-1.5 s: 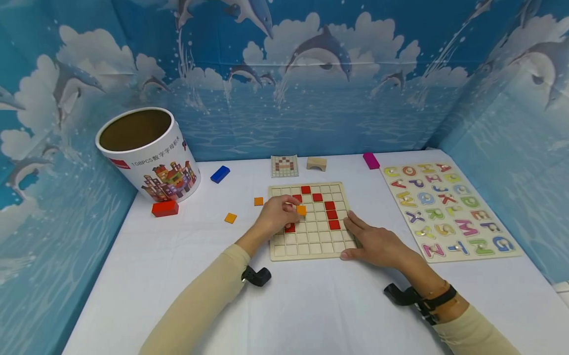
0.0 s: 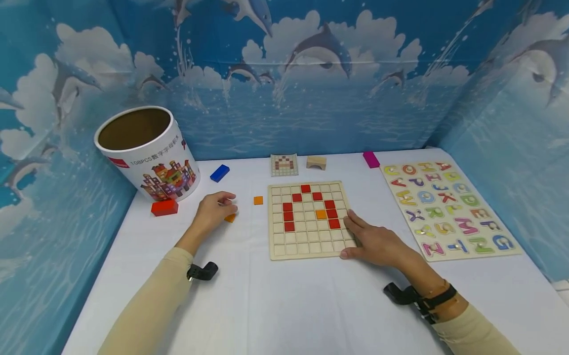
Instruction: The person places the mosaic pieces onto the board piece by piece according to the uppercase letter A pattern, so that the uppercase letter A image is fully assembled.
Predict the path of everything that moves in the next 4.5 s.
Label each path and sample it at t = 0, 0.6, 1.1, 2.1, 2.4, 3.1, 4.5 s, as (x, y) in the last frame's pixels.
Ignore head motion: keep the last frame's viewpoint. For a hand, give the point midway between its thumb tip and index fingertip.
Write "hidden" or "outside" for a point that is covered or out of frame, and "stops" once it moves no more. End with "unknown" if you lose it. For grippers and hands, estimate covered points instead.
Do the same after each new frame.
orange square mosaic tile: (230, 218) (230, 216) (231, 211) (308, 215) stops
orange square mosaic tile: (258, 200) (258, 200) (258, 200) (258, 200) (258, 200) hidden (293, 208)
left hand: (247, 202) (241, 216) (243, 210) (317, 215) (318, 215) (277, 193) (302, 208)

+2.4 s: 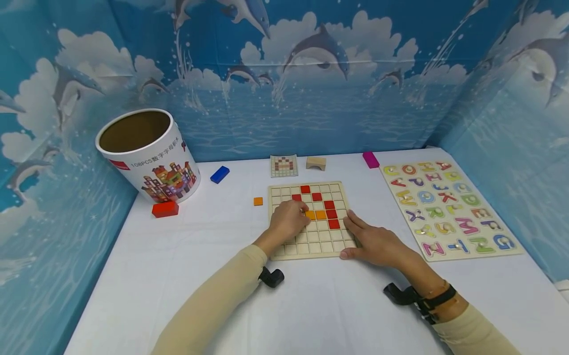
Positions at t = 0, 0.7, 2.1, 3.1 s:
orange square mosaic tile: (258, 201) hidden (292, 208) (299, 216)
left hand: (317, 216) (276, 194) (301, 208) (300, 209)

